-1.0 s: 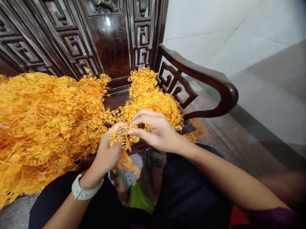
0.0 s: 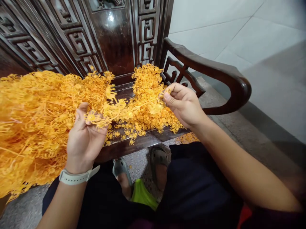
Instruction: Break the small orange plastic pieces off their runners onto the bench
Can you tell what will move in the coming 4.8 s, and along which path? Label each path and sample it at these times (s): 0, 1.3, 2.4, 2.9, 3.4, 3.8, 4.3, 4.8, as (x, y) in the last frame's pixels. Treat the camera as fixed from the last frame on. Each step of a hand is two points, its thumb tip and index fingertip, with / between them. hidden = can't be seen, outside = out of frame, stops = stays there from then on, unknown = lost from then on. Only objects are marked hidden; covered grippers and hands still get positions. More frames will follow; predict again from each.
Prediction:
orange plastic runner with small pieces: (125, 111) (145, 138) (121, 165) (129, 156) (143, 155) (139, 157) (135, 129) (136, 136)
left hand: (81, 109)/(84, 104) (122, 105)/(127, 109) (129, 140)/(122, 153) (137, 141)/(126, 153) (130, 134)/(136, 142) (126, 135)/(125, 141) (121, 118)/(123, 116) (127, 119)/(128, 112)
right hand: (160, 95)/(166, 97) (137, 118)/(130, 116) (134, 126)/(136, 130) (135, 141)/(140, 137) (138, 129)/(138, 128) (150, 132)/(146, 128) (163, 90)/(162, 89) (163, 96)/(159, 91)

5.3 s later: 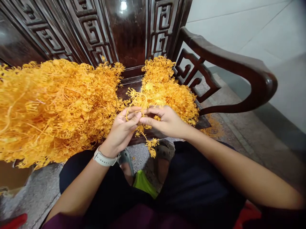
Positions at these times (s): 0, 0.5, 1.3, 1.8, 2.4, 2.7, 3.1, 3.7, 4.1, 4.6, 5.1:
orange plastic runner with small pieces: (141, 118) (145, 116) (148, 118) (119, 96) (147, 112) (146, 109) (142, 108) (110, 96) (125, 96) (141, 97) (141, 97)
left hand: (144, 113)/(139, 109) (141, 114)/(135, 109) (143, 114)/(135, 109) (119, 100)/(112, 101) (144, 112)/(141, 106) (144, 114)/(143, 106) (144, 107)/(142, 109) (96, 79)/(101, 89) (129, 91)/(128, 92) (144, 100)/(141, 107) (146, 99)/(141, 97)
right hand: (140, 122)/(141, 123) (147, 112)/(150, 113) (145, 117)/(147, 118) (154, 123)/(155, 121) (177, 82)/(173, 88) (156, 109)/(155, 109) (147, 118)/(149, 114) (146, 102)/(148, 103) (152, 90)/(159, 91) (151, 95)/(156, 96) (150, 101)/(157, 99)

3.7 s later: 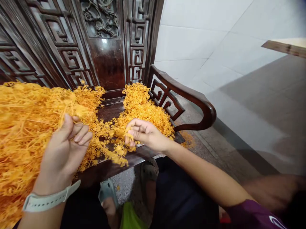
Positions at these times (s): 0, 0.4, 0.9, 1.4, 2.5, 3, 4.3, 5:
orange plastic runner with small pieces: (88, 127) (106, 127) (122, 126) (122, 127) (124, 129) (129, 133) (99, 128) (125, 139)
left hand: (73, 112)/(77, 122) (110, 122)/(109, 121) (126, 128)/(123, 135) (128, 129)/(122, 125) (129, 134)/(126, 133) (125, 132)/(117, 139) (99, 119)/(100, 127) (133, 134)/(129, 137)
right hand: (128, 133)/(129, 131) (133, 120)/(139, 118) (131, 127)/(136, 124) (131, 132)/(137, 127) (140, 120)/(135, 117) (132, 133)/(128, 127) (128, 135)/(126, 136) (138, 124)/(136, 123)

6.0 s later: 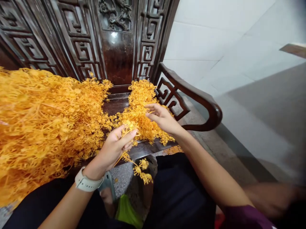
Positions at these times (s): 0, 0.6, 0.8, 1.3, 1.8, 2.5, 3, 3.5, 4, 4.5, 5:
orange plastic runner with small pieces: (131, 145) (140, 141) (143, 137) (135, 128) (114, 125) (129, 133) (123, 145) (62, 113) (59, 123) (118, 85) (133, 76)
left hand: (139, 131)/(134, 132) (143, 137)/(135, 148) (142, 133)/(134, 145) (135, 130)/(131, 139) (125, 130)/(119, 132) (132, 133)/(121, 147) (132, 143)/(123, 157) (106, 116)/(105, 127) (45, 93)/(57, 111) (118, 62)/(121, 79) (126, 59)/(140, 64)
right hand: (145, 113)/(145, 109) (149, 117)/(150, 125) (149, 113)/(151, 119) (139, 102)/(142, 108) (152, 100)/(152, 101) (132, 114)/(135, 119) (152, 100)/(153, 101) (116, 103)/(119, 103) (104, 103)/(106, 100) (131, 117)/(132, 117) (143, 114)/(143, 102)

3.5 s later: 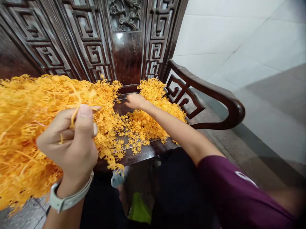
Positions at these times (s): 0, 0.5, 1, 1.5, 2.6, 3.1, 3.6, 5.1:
orange plastic runner with small pieces: (88, 114) (87, 124) (139, 85) (151, 75) (159, 92) (175, 108) (195, 118) (176, 120)
left hand: (127, 116)/(125, 127) (74, 97)/(85, 113) (140, 63)/(142, 79) (144, 59)/(159, 62) (172, 104)/(161, 105) (184, 113)/(172, 124) (169, 100)/(161, 107) (178, 114)/(168, 115)
right hand: (127, 103)/(129, 103) (114, 103)/(115, 100) (143, 117)/(144, 116) (159, 113)/(156, 101) (165, 116)/(167, 104) (180, 105)/(175, 113) (190, 101)/(185, 108) (176, 109)/(177, 110)

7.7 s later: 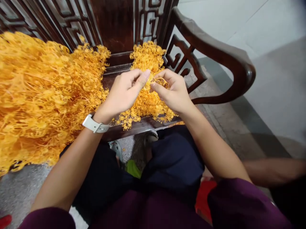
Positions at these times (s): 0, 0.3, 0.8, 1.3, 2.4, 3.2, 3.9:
orange plastic runner with small pieces: (155, 84) (154, 87) (154, 91) (155, 111) (161, 91) (158, 90) (161, 85)
left hand: (152, 71)/(147, 84) (155, 82)/(148, 87) (146, 70)/(141, 83) (138, 79)/(127, 76) (164, 85)/(152, 94) (144, 80)/(144, 83) (161, 84)/(151, 80)
right hand: (149, 82)/(154, 84) (147, 81)/(153, 85) (152, 81)/(152, 88) (158, 88)/(160, 93) (155, 76)/(159, 78) (162, 70)/(165, 70) (157, 79)/(166, 78)

